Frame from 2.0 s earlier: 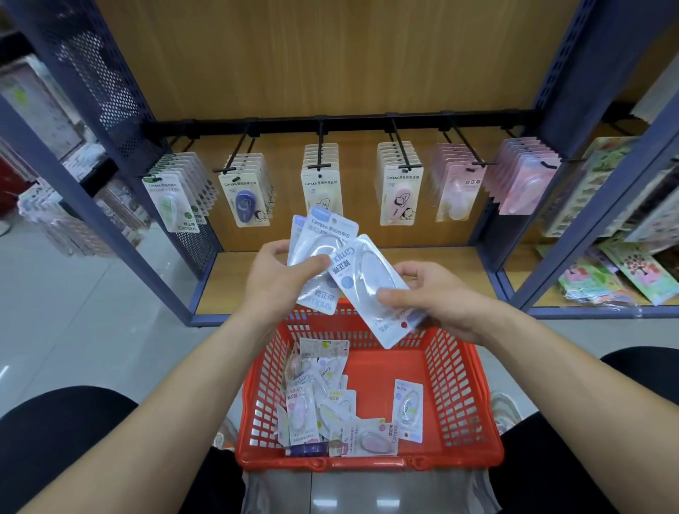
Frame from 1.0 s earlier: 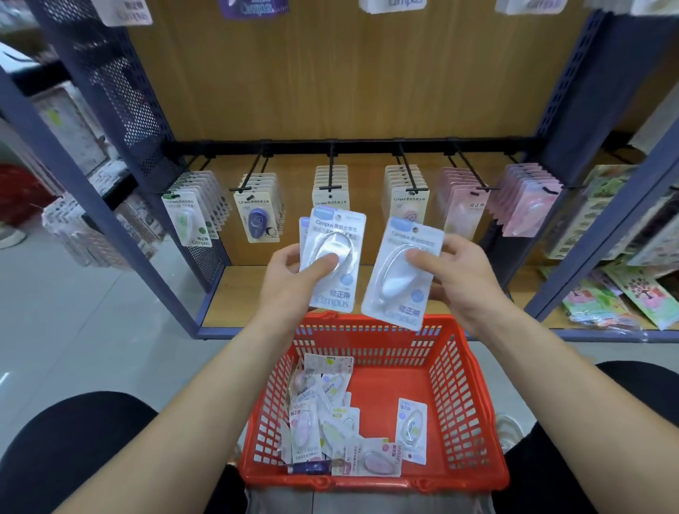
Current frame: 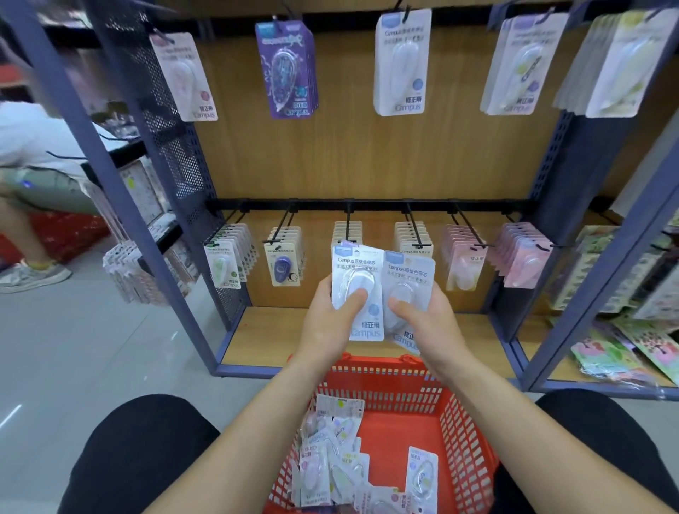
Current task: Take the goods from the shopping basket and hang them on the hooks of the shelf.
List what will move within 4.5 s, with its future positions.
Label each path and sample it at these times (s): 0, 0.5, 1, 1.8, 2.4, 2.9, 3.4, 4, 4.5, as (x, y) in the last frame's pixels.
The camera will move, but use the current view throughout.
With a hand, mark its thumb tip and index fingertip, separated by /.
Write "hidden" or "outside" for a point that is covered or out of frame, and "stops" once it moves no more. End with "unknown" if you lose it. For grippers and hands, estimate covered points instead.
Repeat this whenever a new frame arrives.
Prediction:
blue-label white correction tape pack: (407, 297) (408, 200) (393, 30) (377, 39) (377, 39) hidden hidden hidden hidden
blue-label white correction tape pack: (359, 293) (345, 192) (324, 144) (318, 165) (398, 95) (412, 49) (400, 61) stops
purple-label white correction tape pack: hidden hidden hidden hidden (301, 154) (295, 153) (305, 161) (315, 163) (367, 171)
purple-label white correction tape pack: hidden hidden hidden hidden hidden hidden hidden (296, 161) (441, 139)
left hand: (362, 289)/(353, 274) (348, 186)/(339, 176) (324, 139)/(312, 124) (323, 159)/(306, 153) (303, 159)/(289, 147) (298, 157)/(280, 146) (308, 166)/(289, 152) (322, 171)/(296, 154) (366, 181)/(353, 156)
right hand: (389, 299)/(388, 274) (416, 184)/(412, 205) (412, 45)/(408, 21) (321, 183)/(330, 175) (395, 115)/(402, 104) (413, 60)/(421, 53) (404, 79)/(403, 64) (346, 155)/(341, 169) (449, 137)/(445, 134)

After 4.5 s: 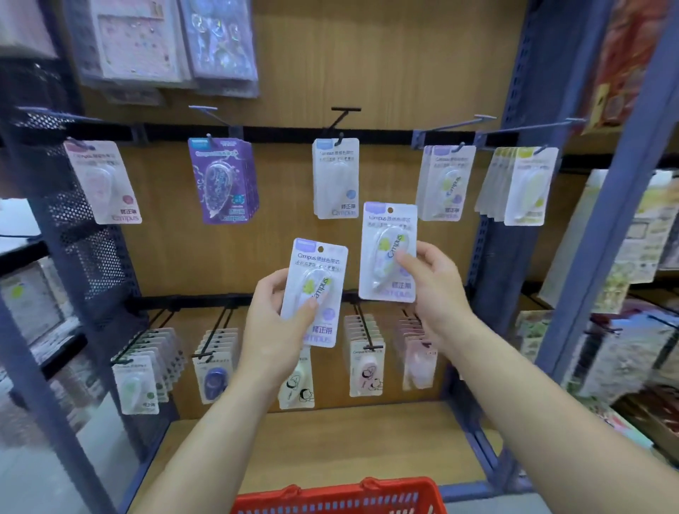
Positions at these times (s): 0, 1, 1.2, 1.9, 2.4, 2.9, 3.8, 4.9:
purple-label white correction tape pack: (314, 291) (415, 208) (447, 186) (463, 182) (477, 174) hidden hidden hidden
purple-label white correction tape pack: (388, 252) (462, 180) (462, 180) hidden hidden hidden hidden hidden
left hand: (314, 299)/(299, 272) (411, 213)/(394, 200) (447, 189)/(423, 175) (460, 178)/(439, 170) (415, 328)/(394, 299) outside outside outside
right hand: (396, 252)/(392, 248) (467, 223)/(474, 214) (471, 249)/(473, 241) (484, 270)/(484, 262) (448, 323)/(447, 314) outside outside outside

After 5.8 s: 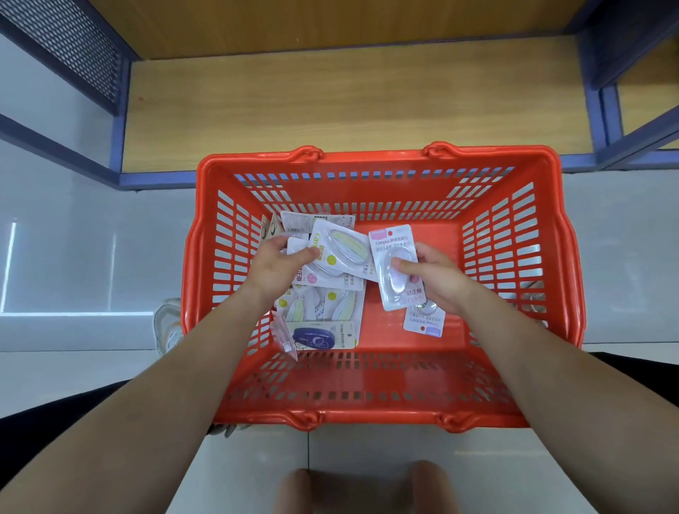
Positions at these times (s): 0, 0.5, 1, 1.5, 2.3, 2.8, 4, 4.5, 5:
pink-label correction tape pack: (324, 270) (346, 260) (374, 246) (407, 319) (358, 83) (519, 92) hidden hidden hidden
pink-label correction tape pack: (397, 267) (422, 246) hidden hidden hidden hidden hidden hidden hidden
yellow-label correction tape pack: (346, 250) (350, 226) (354, 141) (370, 181) (248, 46) (302, 105) (194, 26) (226, 25) hidden
left hand: (318, 250)/(315, 249) (331, 256)/(332, 233) (344, 266)/(316, 141) (447, 206)/(365, 136) (284, 79)/(277, 58) (343, 110)/outside unknown
right hand: (385, 263)/(388, 255) (408, 242)/(397, 221) (507, 134)/(485, 84) (547, 144)/(514, 105) (532, 32)/outside (416, 73)/outside unknown

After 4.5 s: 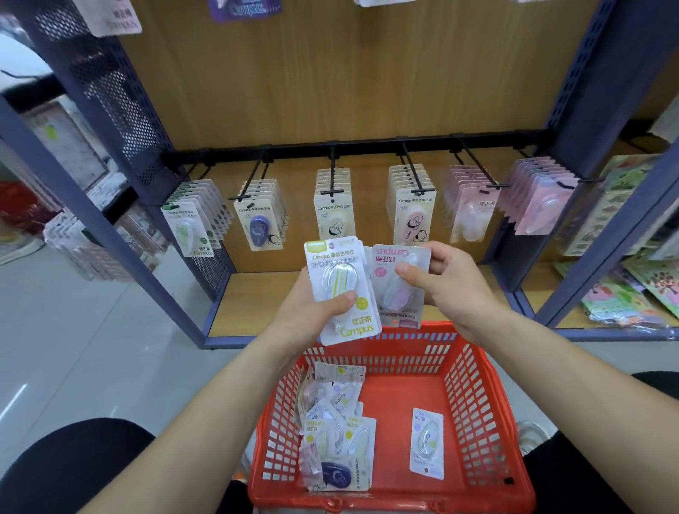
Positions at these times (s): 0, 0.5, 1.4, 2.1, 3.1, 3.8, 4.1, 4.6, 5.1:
pink-label correction tape pack: (399, 286) (388, 268) (452, 198) (356, 161) outside outside stops
pink-label correction tape pack: hidden hidden hidden hidden hidden hidden hidden (126, 100) (241, 82)
yellow-label correction tape pack: (341, 289) (336, 265) (330, 135) (260, 113) outside outside outside (108, 46) (291, 16)
left hand: (357, 297)/(343, 267) (358, 270)/(336, 242) (350, 166)/(323, 124) (307, 158)/(262, 105) outside outside (38, 72)/(31, 65) (150, 69)/(154, 61) (252, 63)/(247, 38)
right hand: (397, 265)/(398, 256) (389, 283)/(377, 242) (465, 222)/(467, 196) (356, 93)/(347, 115) outside outside (54, 86)/(70, 87) (177, 108)/(211, 116) (304, 81)/(321, 83)

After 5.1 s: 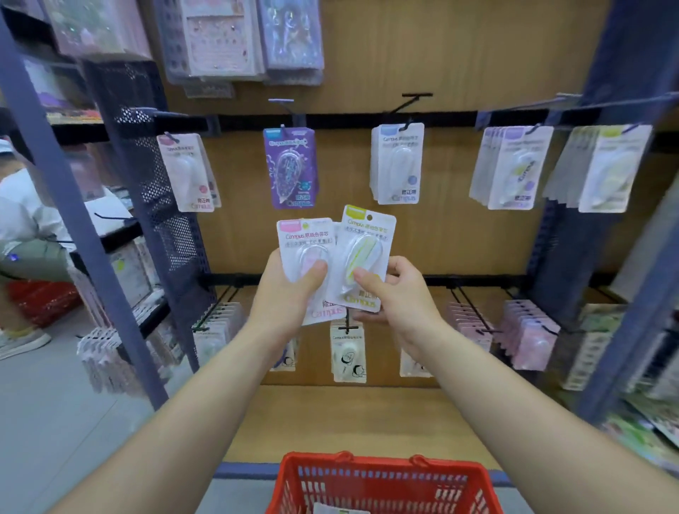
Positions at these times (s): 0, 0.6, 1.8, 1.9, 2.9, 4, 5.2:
pink-label correction tape pack: (312, 270) (527, 285) (601, 220) (599, 226) (489, 228) (170, 165) (191, 168)
yellow-label correction tape pack: (362, 259) (530, 268) (612, 170) (624, 173) stops
yellow-label correction tape pack: hidden (498, 265) (565, 217) (565, 223) (415, 234) (146, 236) (394, 211)
left hand: (322, 259)/(320, 244) (486, 273)/(468, 258) (556, 220)/(528, 207) (554, 227)/(526, 212) (445, 238)/(417, 223) (151, 243)/(140, 226) (396, 219)/(378, 197)
right hand: (355, 270)/(365, 267) (552, 278)/(552, 264) (626, 195)/(644, 191) (614, 208)/(624, 206) (457, 235)/(457, 218) (197, 167)/(208, 167) (443, 213)/(453, 202)

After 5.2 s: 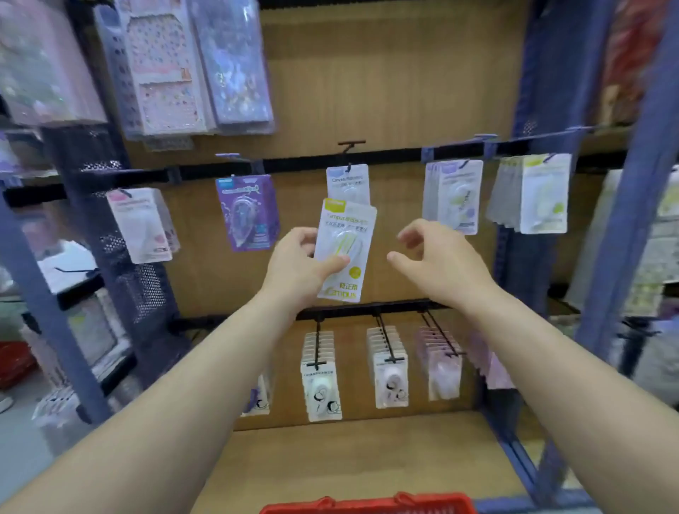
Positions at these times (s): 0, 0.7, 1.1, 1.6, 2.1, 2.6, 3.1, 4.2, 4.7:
yellow-label correction tape pack: (344, 250) (557, 201) (560, 195) (554, 194) (569, 191) hidden hidden hidden hidden
left hand: (345, 258)/(328, 238) (559, 203)/(539, 181) (566, 192)/(549, 175) (563, 190)/(537, 177) (545, 263)/(518, 239) outside/(387, 485) outside outside outside
right hand: (388, 250)/(398, 239) (586, 270)/(591, 257) (592, 269)/(595, 257) (592, 273)/(596, 260) (563, 286)/(567, 272) (466, 440)/(475, 421) outside outside outside

